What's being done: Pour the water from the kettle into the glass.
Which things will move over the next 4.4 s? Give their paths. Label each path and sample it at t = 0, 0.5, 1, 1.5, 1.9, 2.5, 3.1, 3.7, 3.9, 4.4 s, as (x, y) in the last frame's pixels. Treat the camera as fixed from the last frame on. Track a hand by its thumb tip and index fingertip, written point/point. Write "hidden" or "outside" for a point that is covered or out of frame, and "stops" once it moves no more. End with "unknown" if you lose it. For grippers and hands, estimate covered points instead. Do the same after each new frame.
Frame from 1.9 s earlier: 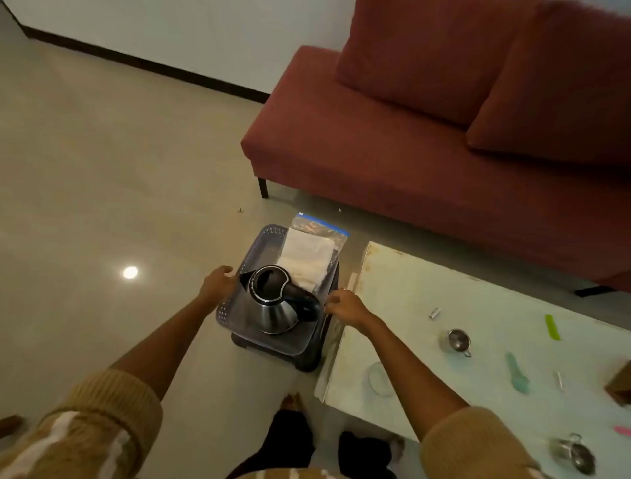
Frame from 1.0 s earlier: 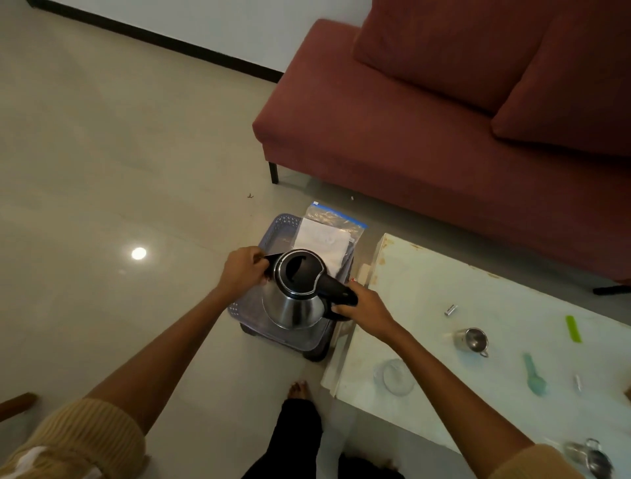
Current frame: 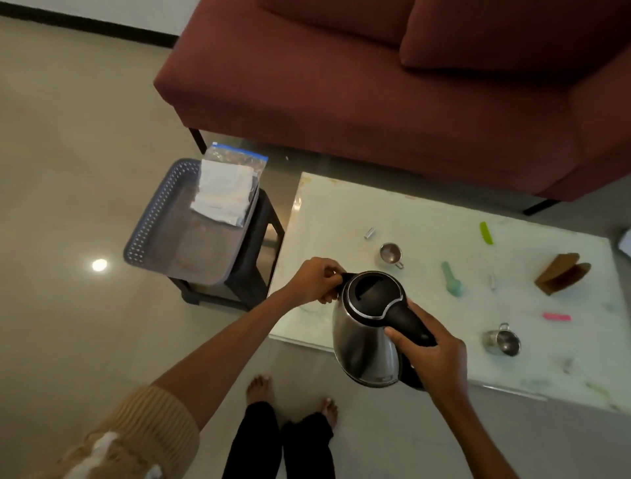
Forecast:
steel kettle with black lid and handle: (373, 328) (360, 336) (351, 327) (346, 328) stops
left hand: (339, 276)/(344, 279) (315, 311)/(299, 274) stops
right hand: (388, 332)/(403, 298) (367, 333)/(384, 308) (354, 323)/(369, 298) (345, 321)/(359, 300) (339, 314)/(353, 293) (341, 311)/(355, 292) (338, 307)/(353, 288) stops

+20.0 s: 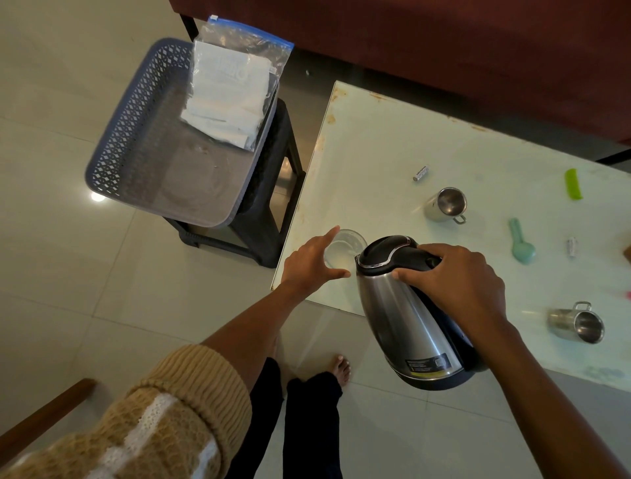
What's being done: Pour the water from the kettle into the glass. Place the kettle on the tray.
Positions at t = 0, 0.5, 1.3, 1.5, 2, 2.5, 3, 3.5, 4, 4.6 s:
steel kettle with black lid and handle: (411, 312) (411, 312) (412, 312) (412, 312) (412, 312) (409, 313) (408, 313) (436, 296) (343, 215) (144, 97)
left hand: (350, 272)/(334, 224) (350, 271)/(335, 224) (349, 272)/(334, 224) (349, 272)/(334, 224) (350, 271)/(334, 224) (349, 271)/(334, 223) (351, 269)/(335, 222) (344, 238)/(333, 213) (275, 136)/(286, 142) (52, 43)/(57, 41)
right hand: (395, 262)/(415, 246) (395, 262)/(414, 244) (396, 263)/(413, 247) (396, 263)/(413, 245) (395, 261)/(414, 245) (398, 262)/(416, 246) (402, 272)/(421, 250) (454, 291)/(480, 249) (354, 172)/(394, 122) (123, 78)/(175, 69)

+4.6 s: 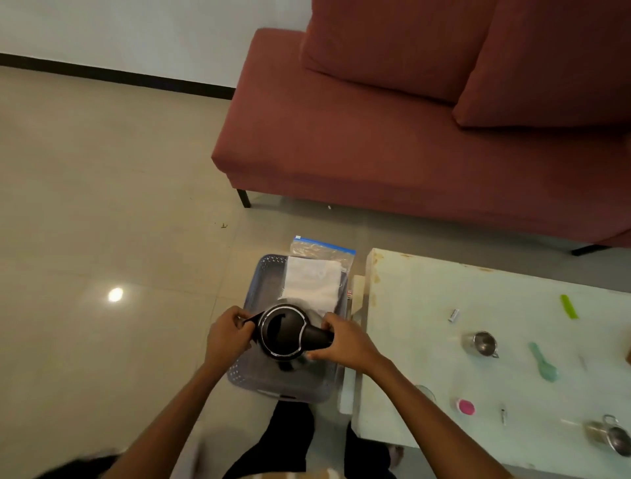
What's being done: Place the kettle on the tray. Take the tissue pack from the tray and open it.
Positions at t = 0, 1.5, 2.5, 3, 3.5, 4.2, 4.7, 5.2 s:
clear zip bag of white tissues: (317, 277) (317, 279) (453, 305) (613, 477) outside (590, 457) outside outside
left hand: (249, 326)/(252, 325) (288, 295)/(292, 289) (423, 325)/(421, 314) outside/(544, 430) (603, 468)/(595, 450) (598, 453)/(603, 432) outside outside
right hand: (305, 356)/(322, 332) (346, 271)/(353, 266) (528, 339)/(533, 339) outside outside outside outside outside

